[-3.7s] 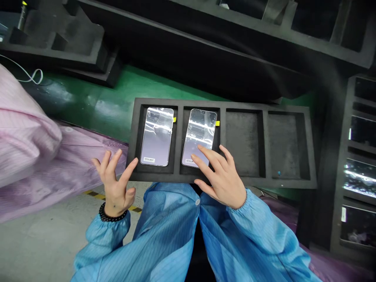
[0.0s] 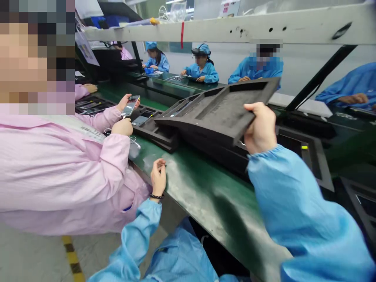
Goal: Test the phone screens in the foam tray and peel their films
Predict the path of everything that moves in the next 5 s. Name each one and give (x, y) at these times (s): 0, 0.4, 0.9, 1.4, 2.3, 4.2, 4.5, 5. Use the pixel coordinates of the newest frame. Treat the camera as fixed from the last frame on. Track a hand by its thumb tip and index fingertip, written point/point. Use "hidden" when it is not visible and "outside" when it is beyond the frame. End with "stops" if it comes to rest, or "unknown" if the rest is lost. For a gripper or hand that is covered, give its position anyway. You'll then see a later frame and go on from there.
black foam tray with two phones: (213, 111) (173, 103) (149, 115) (187, 130) hidden hidden hidden hidden
black foam tray with four phones: outside outside outside outside outside (217, 208) (214, 212) (210, 211)
left hand: (166, 160)/(163, 156) (170, 164)/(166, 159) (170, 165)/(166, 160) (178, 170)/(178, 165) outside unknown
right hand: (248, 104)/(250, 106) (196, 98)/(200, 101) (163, 116)/(168, 117) (205, 215)/(201, 183) unknown

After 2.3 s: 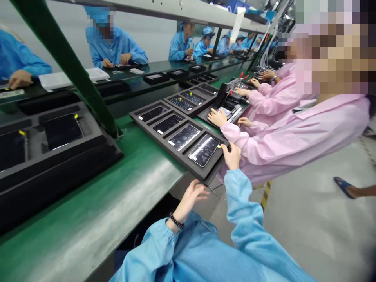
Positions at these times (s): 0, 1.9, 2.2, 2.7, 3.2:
black foam tray with four phones: (178, 134) (73, 237) (68, 247) (71, 251) (71, 251)
right hand: (221, 143)/(225, 141) (161, 173)/(157, 163) (171, 195)/(165, 178) (162, 187)/(151, 184) (162, 189)/(151, 189)

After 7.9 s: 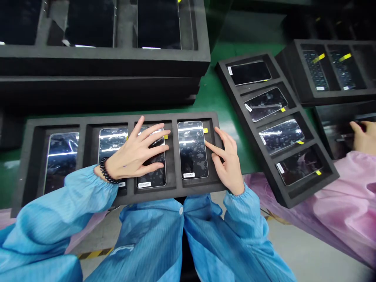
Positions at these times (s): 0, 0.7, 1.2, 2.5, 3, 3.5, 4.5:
left hand: (162, 158)/(167, 148) (141, 200)/(157, 179) (151, 169)/(159, 141) (155, 177)/(157, 148) (153, 161)/(158, 137) (163, 160)/(165, 139) (156, 175)/(162, 152)
right hand: (217, 152)/(202, 140) (226, 172)/(222, 152) (220, 155)/(216, 133) (224, 160)/(214, 147) (199, 149)/(194, 137) (212, 146)/(209, 134) (215, 147)/(211, 134)

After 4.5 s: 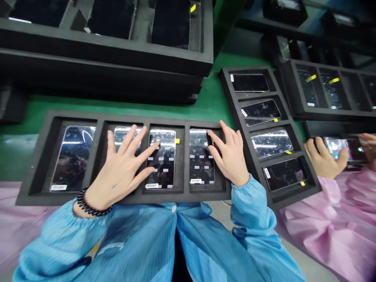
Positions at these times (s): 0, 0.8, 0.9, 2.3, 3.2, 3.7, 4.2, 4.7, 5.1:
left hand: (152, 164)/(160, 144) (152, 166)/(160, 145) (149, 171)/(159, 149) (146, 193)/(160, 172) (165, 179)/(174, 156) (161, 181)/(171, 154) (146, 180)/(160, 159) (160, 175)/(171, 154) (132, 205)/(148, 180)
right hand: (211, 146)/(208, 133) (206, 171)/(198, 162) (201, 175)/(192, 165) (201, 170)/(196, 157) (215, 169)/(209, 158) (200, 169)/(195, 158) (212, 149)/(209, 135) (217, 172)/(205, 161) (195, 173)/(192, 157)

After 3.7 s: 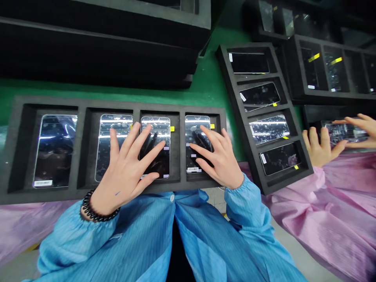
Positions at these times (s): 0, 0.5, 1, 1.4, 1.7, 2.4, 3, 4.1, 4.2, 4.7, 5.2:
left hand: (157, 170)/(166, 142) (140, 171)/(154, 148) (156, 165)/(166, 142) (126, 197)/(143, 171) (135, 200)/(148, 174) (137, 213)/(153, 180) (131, 215)/(141, 183) (118, 209)/(140, 175) (117, 212)/(138, 177) (126, 184)/(146, 158) (157, 140)/(167, 121)
right hand: (198, 157)/(192, 146) (210, 136)/(207, 121) (216, 159)/(203, 149) (193, 161)/(188, 145) (201, 174)/(190, 168) (217, 179)/(204, 175) (198, 179)/(188, 175) (219, 177)/(207, 173) (218, 177)/(207, 173) (222, 144)/(209, 137) (201, 122)/(194, 117)

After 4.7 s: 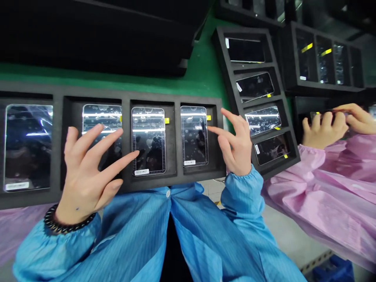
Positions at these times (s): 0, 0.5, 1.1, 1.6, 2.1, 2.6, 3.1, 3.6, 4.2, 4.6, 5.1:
left hand: (118, 181)/(140, 152) (151, 133)/(161, 112) (163, 131)/(167, 114) (151, 134)/(153, 115) (149, 134)/(146, 116) (156, 145)/(144, 116) (151, 166)/(145, 134) (153, 186)/(143, 156) (155, 199)/(143, 168) (154, 197)/(141, 169) (150, 198)/(141, 172)
right hand: (220, 135)/(206, 129) (197, 113)/(190, 108) (185, 119)/(181, 113) (196, 118)/(191, 112) (206, 116)/(201, 112) (205, 130)/(202, 122) (207, 146)/(203, 138) (208, 165)/(203, 156) (210, 172)/(204, 165) stops

